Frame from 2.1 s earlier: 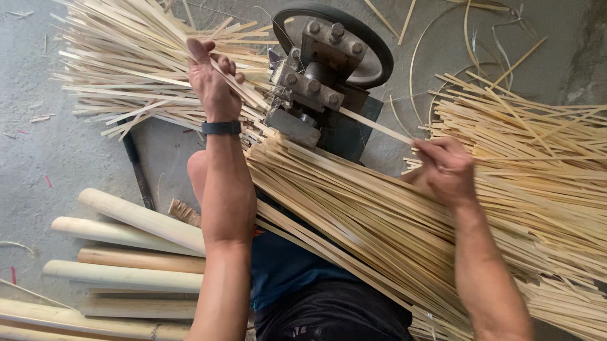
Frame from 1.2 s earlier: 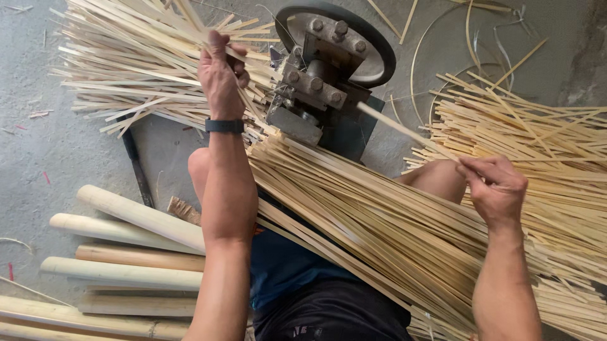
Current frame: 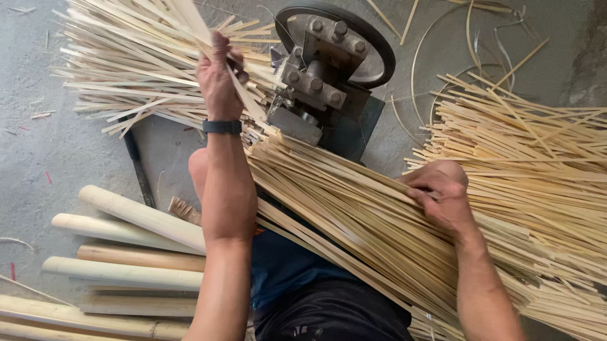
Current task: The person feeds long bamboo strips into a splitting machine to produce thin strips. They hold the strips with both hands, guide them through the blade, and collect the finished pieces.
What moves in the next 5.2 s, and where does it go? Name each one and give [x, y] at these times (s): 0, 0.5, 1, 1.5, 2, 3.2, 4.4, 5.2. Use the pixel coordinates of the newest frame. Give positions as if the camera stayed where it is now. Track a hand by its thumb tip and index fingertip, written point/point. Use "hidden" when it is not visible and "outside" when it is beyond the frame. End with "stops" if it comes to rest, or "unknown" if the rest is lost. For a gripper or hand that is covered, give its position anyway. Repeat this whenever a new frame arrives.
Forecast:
bunch of pale bamboo strips: [204, 40] [200, 38] [217, 38] [220, 41] [189, 42] [202, 39] [206, 39] [216, 40]
thin bamboo strip: hidden hidden [395, 134] [409, 179] hidden hidden hidden hidden
left hand: [213, 39]/[225, 46] [208, 42]/[224, 46] [241, 45]/[242, 51] [233, 41]/[241, 53] [202, 44]/[217, 49] [215, 42]/[228, 48] [221, 42]/[230, 48] [239, 43]/[243, 48]
right hand: [410, 190]/[410, 184] [459, 171]/[460, 165] [427, 157]/[433, 144] [430, 185]/[426, 177] [472, 183]/[473, 178] [472, 182]/[473, 179] [453, 189]/[451, 183] [429, 173]/[439, 161]

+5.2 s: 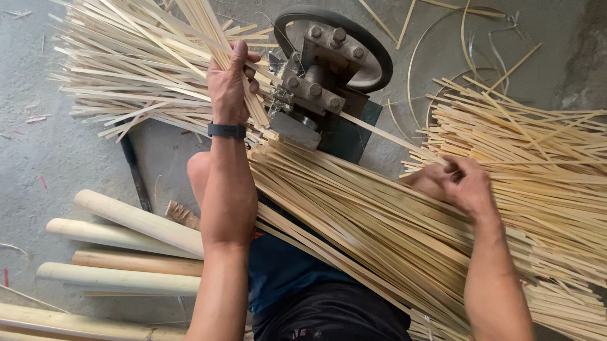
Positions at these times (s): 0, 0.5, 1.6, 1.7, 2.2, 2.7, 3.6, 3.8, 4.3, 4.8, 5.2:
bunch of pale bamboo strips: [213, 40] [207, 38] [212, 38] [214, 40] [188, 41] [199, 36] [214, 40] [212, 39] [188, 41] [209, 39] [212, 39]
left hand: [237, 43]/[241, 48] [224, 42]/[231, 51] [238, 45]/[241, 50] [236, 45]/[239, 51] [210, 42]/[218, 54] [229, 44]/[229, 39] [240, 48]/[242, 47] [235, 47]/[239, 49] [205, 45]/[218, 54] [236, 44]/[237, 45] [236, 44]/[236, 45]
right hand: [426, 173]/[435, 161] [461, 184]/[462, 185] [401, 201]/[403, 196] [411, 199]/[413, 198] [418, 190]/[414, 184] [452, 184]/[453, 176] [401, 191]/[399, 185] [406, 190]/[408, 189] [452, 167]/[457, 167] [390, 205]/[394, 189] [390, 215]/[393, 205]

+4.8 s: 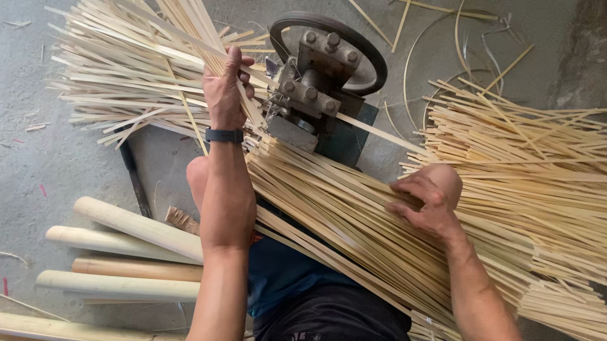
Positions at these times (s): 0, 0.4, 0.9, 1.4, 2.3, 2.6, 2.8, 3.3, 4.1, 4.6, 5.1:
bunch of pale bamboo strips: [206, 43] [208, 43] [184, 50] [205, 42] [179, 46] [196, 46] [207, 46] [190, 45] [210, 45] [186, 44] [207, 44]
left hand: [233, 48]/[233, 49] [232, 47]/[233, 49] [207, 50]/[216, 63] [239, 54]/[236, 53] [206, 49]/[215, 59] [233, 54]/[226, 52] [235, 52]/[232, 50] [214, 47]/[221, 56] [242, 53]/[239, 50] [214, 47]/[218, 55] [242, 53]/[235, 50]
right hand: [387, 206]/[391, 189] [387, 215]/[390, 205] [448, 183]/[450, 178] [400, 170]/[408, 154] [410, 156]/[414, 148] [394, 175]/[399, 166] [383, 199]/[387, 195] [424, 163]/[427, 156] [385, 184]/[386, 180] [453, 159]/[449, 160] [420, 166]/[428, 152]

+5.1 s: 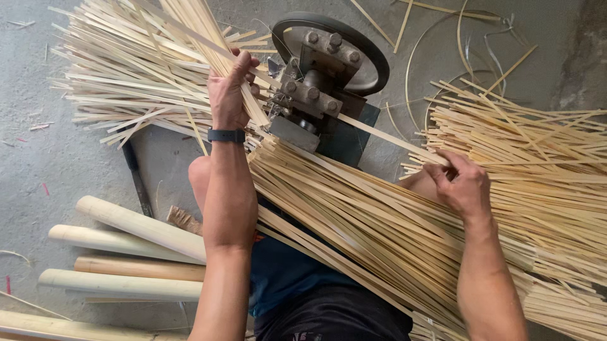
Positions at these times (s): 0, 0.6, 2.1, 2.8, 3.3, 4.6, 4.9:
bunch of pale bamboo strips: [211, 45] [194, 46] [209, 44] [196, 43] [207, 40] [179, 20] [187, 16]
thin bamboo strip: [394, 140] [408, 189] hidden hidden hidden hidden hidden
thin bamboo strip: hidden hidden hidden hidden hidden [381, 141] [392, 193]
left hand: [244, 54]/[238, 51] [218, 49]/[222, 52] [236, 52]/[234, 52] [236, 58]/[221, 47] [248, 61]/[230, 50] [233, 60]/[230, 57] [233, 60]/[228, 58]
right hand: [423, 166]/[431, 152] [425, 200]/[426, 192] [426, 199]/[425, 192] [442, 170]/[449, 160] [412, 164]/[417, 150] [421, 164]/[426, 156] [394, 201]/[396, 191]

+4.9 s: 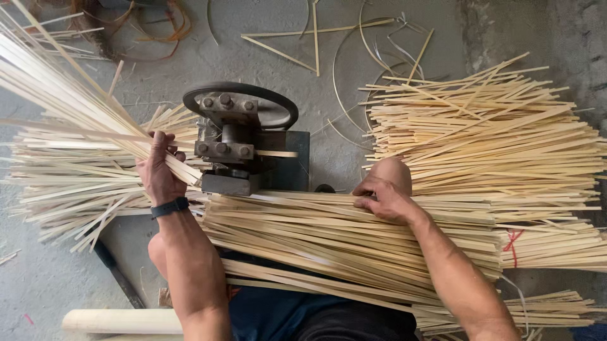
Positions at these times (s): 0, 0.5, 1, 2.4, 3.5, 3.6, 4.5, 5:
bunch of pale bamboo strips: [100, 114] [89, 130] [87, 130] [81, 130] [95, 106] [96, 107] [80, 116] [100, 112]
left hand: [157, 134]/[153, 133] [137, 139]/[147, 144] [141, 142]/[144, 142] [126, 144]/[138, 149] [161, 136]/[162, 137] [161, 135]/[162, 136] [144, 138]/[140, 138] [157, 133]/[151, 131]
right hand: [355, 204]/[355, 193] [364, 197]/[362, 192] [406, 166]/[409, 166] [346, 166]/[341, 160] [327, 173]/[335, 169] [335, 195]/[337, 186] [362, 164]/[368, 159] [356, 170]/[364, 156]

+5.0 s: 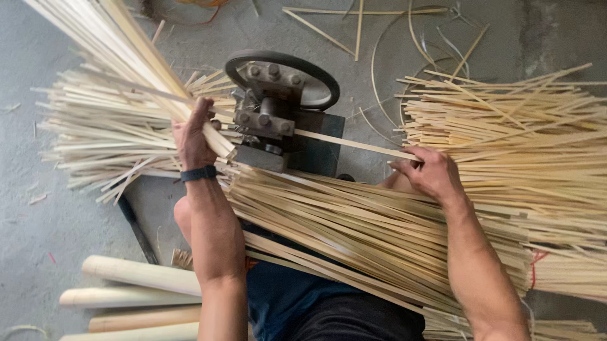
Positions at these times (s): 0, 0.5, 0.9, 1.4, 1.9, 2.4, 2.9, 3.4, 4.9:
bunch of pale bamboo strips: [152, 71] [159, 87] [143, 101] [149, 96] [150, 95] [168, 92] [157, 94] [143, 97] [146, 96]
left hand: [202, 100]/[195, 98] [192, 99]/[194, 99] [179, 98]/[185, 101] [197, 104]/[182, 101] [200, 105]/[190, 101] [207, 102]/[202, 100] [188, 100]/[192, 100] [188, 105]/[186, 99] [199, 105]/[187, 96]
right hand: [393, 165]/[402, 152] [393, 190]/[392, 184] [395, 192]/[392, 186] [384, 191]/[389, 187] [430, 164]/[438, 158] [371, 206]/[376, 192] [429, 167]/[432, 165] [387, 168]/[395, 158] [401, 157]/[402, 152]

